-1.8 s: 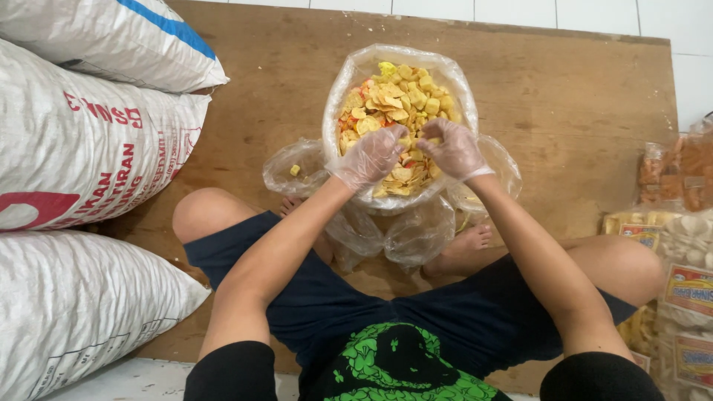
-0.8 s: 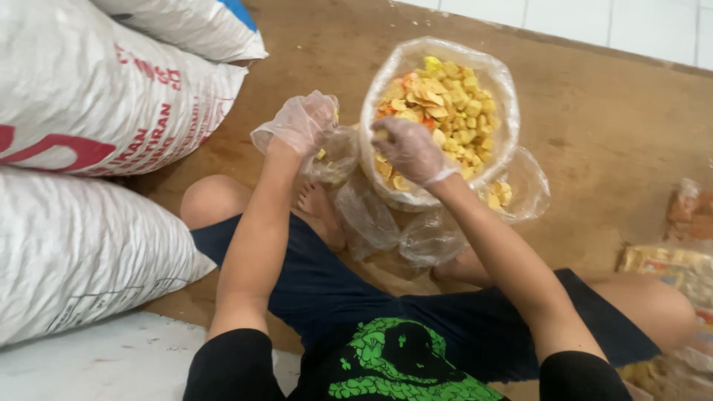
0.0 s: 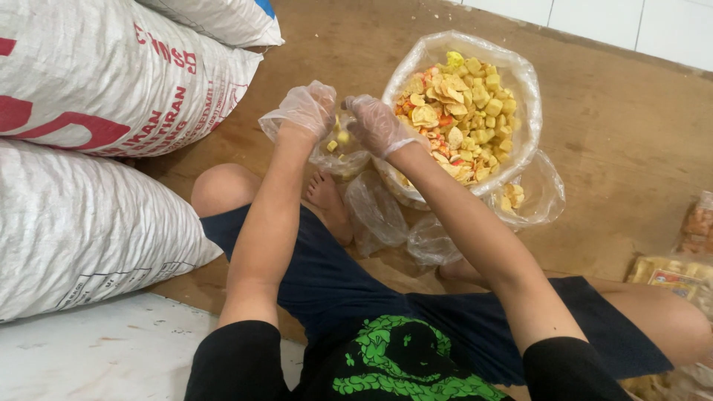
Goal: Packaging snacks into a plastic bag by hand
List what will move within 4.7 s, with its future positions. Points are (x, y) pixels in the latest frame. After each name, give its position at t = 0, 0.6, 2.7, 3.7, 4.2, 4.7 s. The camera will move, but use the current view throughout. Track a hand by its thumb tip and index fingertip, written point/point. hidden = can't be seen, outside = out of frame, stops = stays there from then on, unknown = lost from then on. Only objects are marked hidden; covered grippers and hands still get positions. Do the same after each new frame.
yellow cube snack: hidden hidden (453, 124) (374, 100) hidden hidden
yellow cube snack: hidden hidden (478, 139) (434, 135) (346, 115) (338, 114)
left hand: (323, 105)/(323, 108) (350, 107)/(352, 109) (446, 129)/(439, 120) (373, 107)/(364, 107) (323, 106)/(321, 112) (322, 104)/(319, 109)
right hand: (349, 126)/(344, 108) (431, 121)/(428, 103) (475, 150)/(481, 143) (422, 148)/(427, 128) (344, 124)/(341, 110) (333, 124)/(331, 107)

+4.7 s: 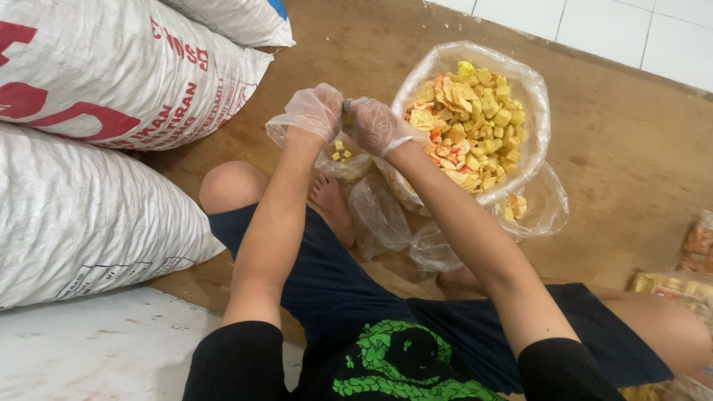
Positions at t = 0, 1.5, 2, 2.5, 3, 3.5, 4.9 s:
yellow cube snack: hidden hidden hidden hidden (497, 141) (498, 137) (350, 122)
left hand: (333, 108)/(330, 113) (421, 95)/(415, 99) (447, 127)/(457, 125) (435, 131)/(436, 129) (440, 122)/(448, 117) (443, 122)/(444, 113) (323, 111)/(320, 117)
right hand: (342, 128)/(341, 111) (491, 141)/(496, 127) (494, 150)/(489, 136) (484, 155)/(493, 145) (487, 148)/(489, 137) (489, 144)/(499, 132) (350, 126)/(351, 117)

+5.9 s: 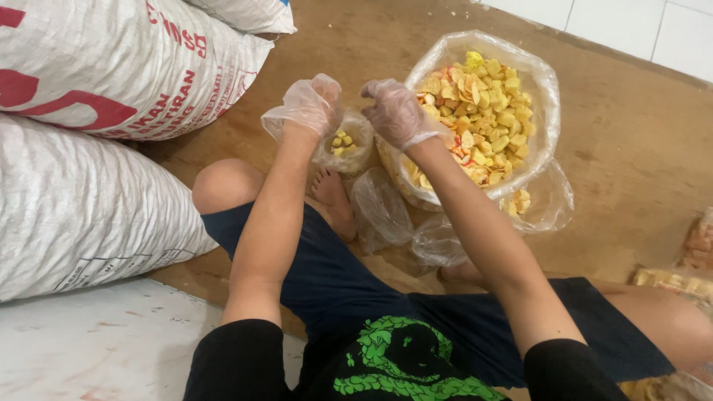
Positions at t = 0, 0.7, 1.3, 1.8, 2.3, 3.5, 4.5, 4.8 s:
left hand: (325, 101)/(322, 105) (411, 87)/(411, 84) (459, 133)/(485, 132) (458, 149)/(466, 140) (456, 138)/(467, 132) (488, 140)/(484, 120) (484, 137)/(483, 117) (486, 132)/(486, 115)
right hand: (364, 112)/(363, 98) (526, 113)/(524, 101) (498, 137)/(504, 114) (495, 146)/(498, 130) (488, 146)/(497, 139) (499, 128)/(501, 119) (482, 132)/(497, 118) (484, 132)/(493, 124)

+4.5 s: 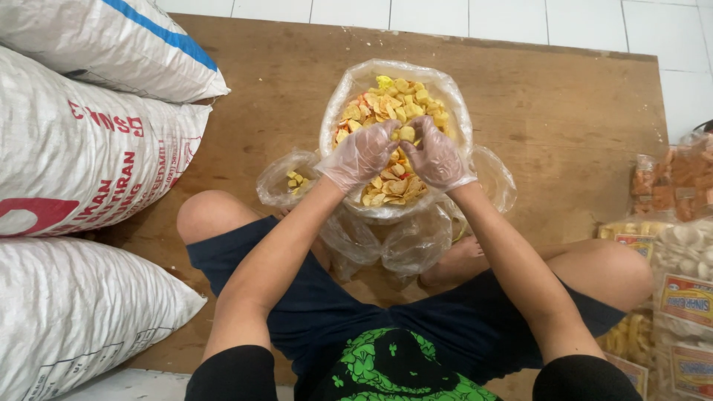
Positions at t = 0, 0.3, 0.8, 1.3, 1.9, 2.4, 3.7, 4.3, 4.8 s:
yellow cube snack: (394, 135) (392, 134) (390, 133) (349, 131) (271, 117) hidden hidden hidden hidden
yellow cube snack: (407, 134) (407, 135) (401, 139) (374, 144) (322, 152) (277, 149) hidden hidden hidden
left hand: (403, 147)/(398, 129) (402, 142)/(398, 128) (396, 142)/(395, 127) (354, 136)/(343, 119) (269, 124)/(261, 123) (250, 147)/(254, 153) (286, 141)/(287, 141) (366, 144)/(365, 136) (370, 177)/(369, 175)
right hand: (400, 143)/(409, 128) (400, 143)/(406, 134) (394, 145)/(398, 135) (372, 152)/(377, 138) (322, 163)/(323, 146) (279, 159)/(280, 142) (331, 142)/(333, 129) (422, 153)/(420, 140) (410, 186)/(402, 168)

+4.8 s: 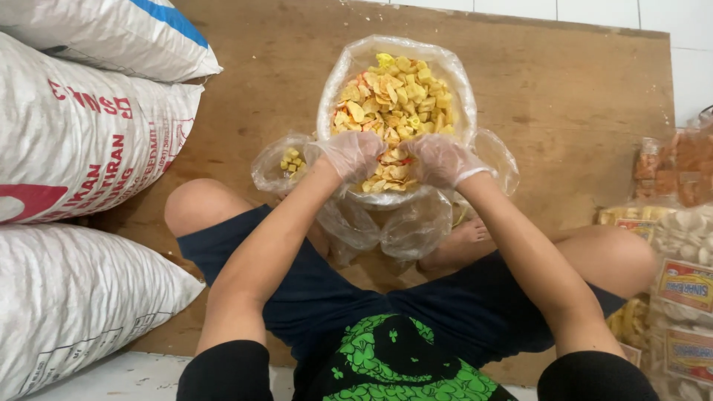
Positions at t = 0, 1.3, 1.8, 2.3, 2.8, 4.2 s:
thin yellow chip: hidden hidden hidden hidden (390, 138) (405, 141)
left hand: (368, 162)/(367, 161) (366, 145)/(369, 136) (358, 135)/(381, 125) (371, 131)/(369, 134) (385, 146)/(372, 149) (399, 145)/(387, 157)
right hand: (409, 173)/(401, 154) (401, 160)/(395, 145) (399, 164)/(400, 155) (397, 155)/(395, 151) (394, 143)/(393, 139) (404, 140)/(409, 134)

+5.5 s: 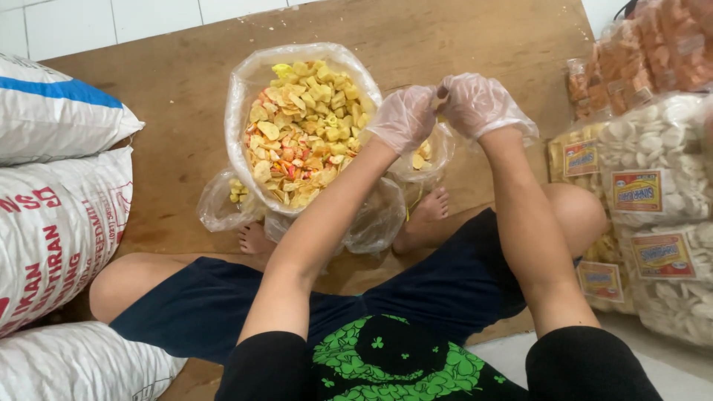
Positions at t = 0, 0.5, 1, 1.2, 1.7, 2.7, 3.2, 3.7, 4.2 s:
left hand: (436, 108)/(434, 103) (371, 106)/(365, 108) (309, 175)/(305, 177) (310, 186)/(309, 185) (302, 177)/(305, 180) (311, 170)/(314, 155) (300, 151)/(300, 150) (290, 151)/(294, 155) (300, 154)/(300, 155)
right hand: (430, 106)/(435, 98) (414, 111)/(416, 103) (335, 179)/(329, 168) (337, 186)/(332, 174) (323, 178)/(332, 174) (311, 161)/(304, 145) (314, 163)/(311, 153) (317, 157)/(318, 154) (327, 144)/(329, 145)

